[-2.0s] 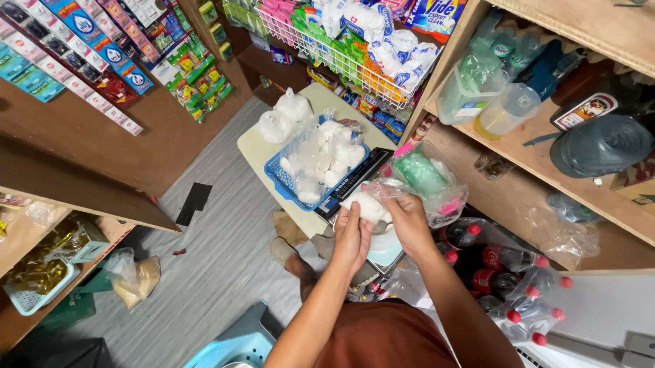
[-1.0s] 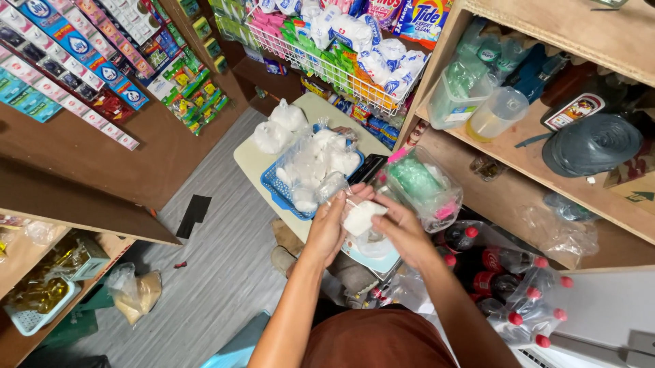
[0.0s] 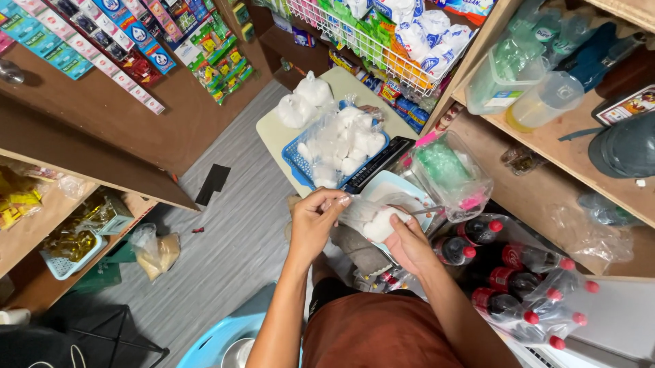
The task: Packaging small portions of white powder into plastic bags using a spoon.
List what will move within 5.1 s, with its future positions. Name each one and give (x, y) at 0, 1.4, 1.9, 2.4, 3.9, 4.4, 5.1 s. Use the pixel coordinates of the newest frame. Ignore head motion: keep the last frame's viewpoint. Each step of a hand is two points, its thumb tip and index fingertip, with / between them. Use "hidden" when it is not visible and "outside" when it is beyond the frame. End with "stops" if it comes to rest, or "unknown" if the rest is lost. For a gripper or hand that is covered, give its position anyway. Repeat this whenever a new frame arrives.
clear bag of white powder: (379, 222) (383, 220) (387, 220) (392, 220) (396, 215) (396, 214) (390, 220)
left hand: (347, 201)/(348, 198) (318, 192)/(329, 191) (344, 224)/(352, 217) (352, 239)/(358, 231) (367, 229)/(369, 220) (350, 205)/(334, 191) (365, 204)/(364, 197)
right hand: (393, 215)/(383, 205) (399, 211)/(391, 205) (398, 214)/(390, 206) (402, 211)/(396, 202) (409, 206)/(404, 198) (415, 208)/(411, 200) (397, 221)/(394, 206)

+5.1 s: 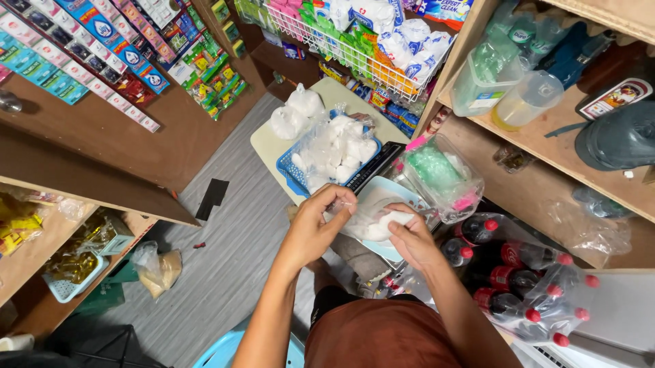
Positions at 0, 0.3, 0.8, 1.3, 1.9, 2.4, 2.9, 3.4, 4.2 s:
clear bag of white powder: (382, 223) (383, 219) (388, 220) (384, 222) (363, 222) (302, 177) (318, 194) (313, 188) (298, 172)
left hand: (353, 209)/(352, 202) (339, 212)/(347, 204) (348, 217)/(352, 209) (343, 216)/(356, 197) (337, 210)/(350, 205) (299, 165)/(306, 164) (318, 185)/(319, 187) (328, 174)/(328, 170) (357, 194)/(356, 190)
right hand: (390, 224)/(386, 209) (395, 218)/(391, 204) (397, 221)/(392, 209) (397, 217)/(393, 208) (375, 216)/(370, 208) (379, 213)/(377, 197) (409, 223)/(404, 212) (446, 215)/(445, 208) (448, 194)/(456, 181)

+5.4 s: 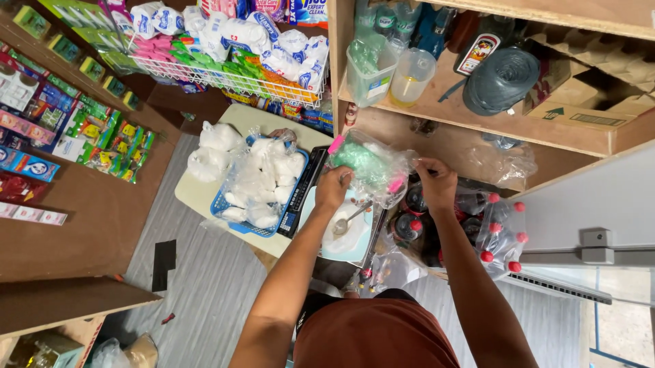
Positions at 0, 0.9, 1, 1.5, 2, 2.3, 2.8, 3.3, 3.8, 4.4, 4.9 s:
small clear plastic bag: hidden (363, 180) (362, 181) (287, 189) (297, 228) (298, 231) (302, 221) (295, 231) (291, 233) (294, 221) (296, 231)
pack of clear plastic bags: (383, 169) (387, 170) (384, 168) (393, 149) (365, 155) stops
left hand: (352, 175)/(351, 172) (362, 174)/(364, 171) (351, 175)/(355, 172) (288, 187)/(288, 182) (305, 238)/(300, 241) (282, 236)/(278, 235) (295, 243)/(299, 234) (288, 250)/(285, 248) (272, 244)/(274, 231) (261, 233)/(254, 221) (289, 233)/(278, 217)
right hand: (416, 162)/(419, 161) (376, 180)/(380, 169) (379, 173)/(382, 160) (363, 172)/(364, 162) (318, 233)/(315, 233) (304, 247)/(299, 238) (317, 243)/(316, 241) (312, 226)/(307, 228) (321, 209)/(305, 210) (335, 194)/(327, 190) (313, 225)/(309, 219)

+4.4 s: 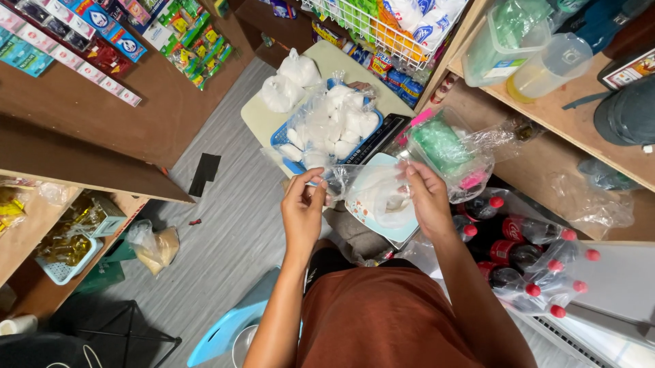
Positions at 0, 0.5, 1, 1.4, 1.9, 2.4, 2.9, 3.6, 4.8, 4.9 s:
small clear plastic bag: (360, 184) (361, 195) (359, 188) (365, 205) (357, 194) (362, 192) (364, 197) (370, 210) (361, 194) (360, 193)
metal spoon: (397, 202) (397, 202) (397, 202) (397, 202) (397, 202) (391, 191) (389, 190) (391, 209) (394, 199) (394, 199)
left hand: (326, 185)/(323, 170) (355, 195)/(351, 174) (357, 205)/(351, 189) (348, 206)/(350, 213) (355, 196)/(360, 194) (369, 196)/(372, 198) (360, 198)/(362, 197) (373, 202)/(373, 202) (353, 182)/(358, 180) (352, 181)/(357, 179)
right hand: (410, 170)/(401, 163) (377, 194)/(375, 187) (372, 195)/(375, 189) (379, 196)/(382, 191) (424, 206)/(426, 204) (398, 186)/(395, 185) (396, 191)/(395, 187) (391, 219)/(389, 209) (407, 198)/(405, 194) (411, 199)/(408, 195)

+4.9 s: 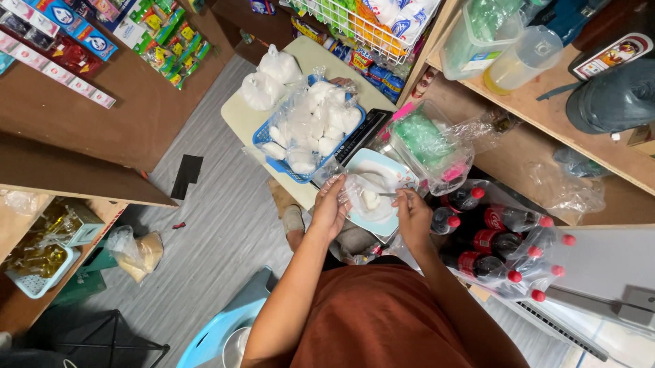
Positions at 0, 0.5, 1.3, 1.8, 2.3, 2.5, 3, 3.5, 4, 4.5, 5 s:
metal spoon: (384, 195) (392, 201) (382, 195) (390, 191) (383, 196) (390, 196) (382, 207) (381, 199) (397, 193) (379, 195) (396, 195)
left hand: (341, 178)/(346, 176) (320, 185)/(334, 182) (331, 187)/(337, 175) (355, 183)/(362, 178) (351, 181)/(362, 177) (351, 180)/(363, 177) (340, 179)/(352, 176) (329, 188)/(341, 185) (334, 190)/(349, 186) (352, 190)/(358, 187) (344, 189)/(352, 187)
right hand: (401, 194)/(397, 190) (421, 200)/(414, 199) (414, 191)/(406, 192) (414, 188)/(406, 187) (393, 209)/(391, 201) (414, 211)/(413, 205) (398, 210)/(395, 204) (400, 196)/(393, 194) (432, 189)/(422, 187) (394, 197)/(391, 190) (426, 204)/(420, 199)

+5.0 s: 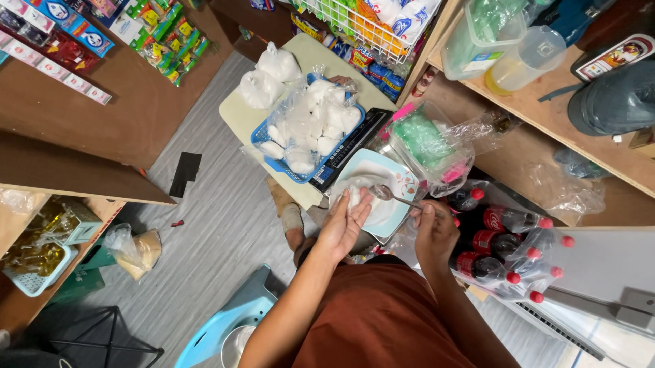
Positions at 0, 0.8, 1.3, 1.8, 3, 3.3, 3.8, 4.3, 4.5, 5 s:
metal spoon: (397, 198) (393, 201) (398, 201) (380, 206) hidden hidden hidden hidden hidden hidden
left hand: (345, 192)/(353, 189) (341, 196)/(351, 192) (343, 195)/(357, 194) (351, 198)/(361, 197) (338, 203)/(362, 206) (350, 207)/(356, 196) (352, 204)/(343, 188) (338, 202)/(340, 193) (336, 214)/(347, 204) (341, 179)/(353, 158)
right hand: (427, 207)/(422, 203) (414, 202)/(409, 200) (431, 199)/(421, 199) (391, 217)/(390, 211) (369, 193)/(368, 190) (367, 194)/(366, 189) (362, 194)/(361, 187) (365, 195)/(365, 186) (364, 198)/(365, 192) (369, 175)/(360, 173)

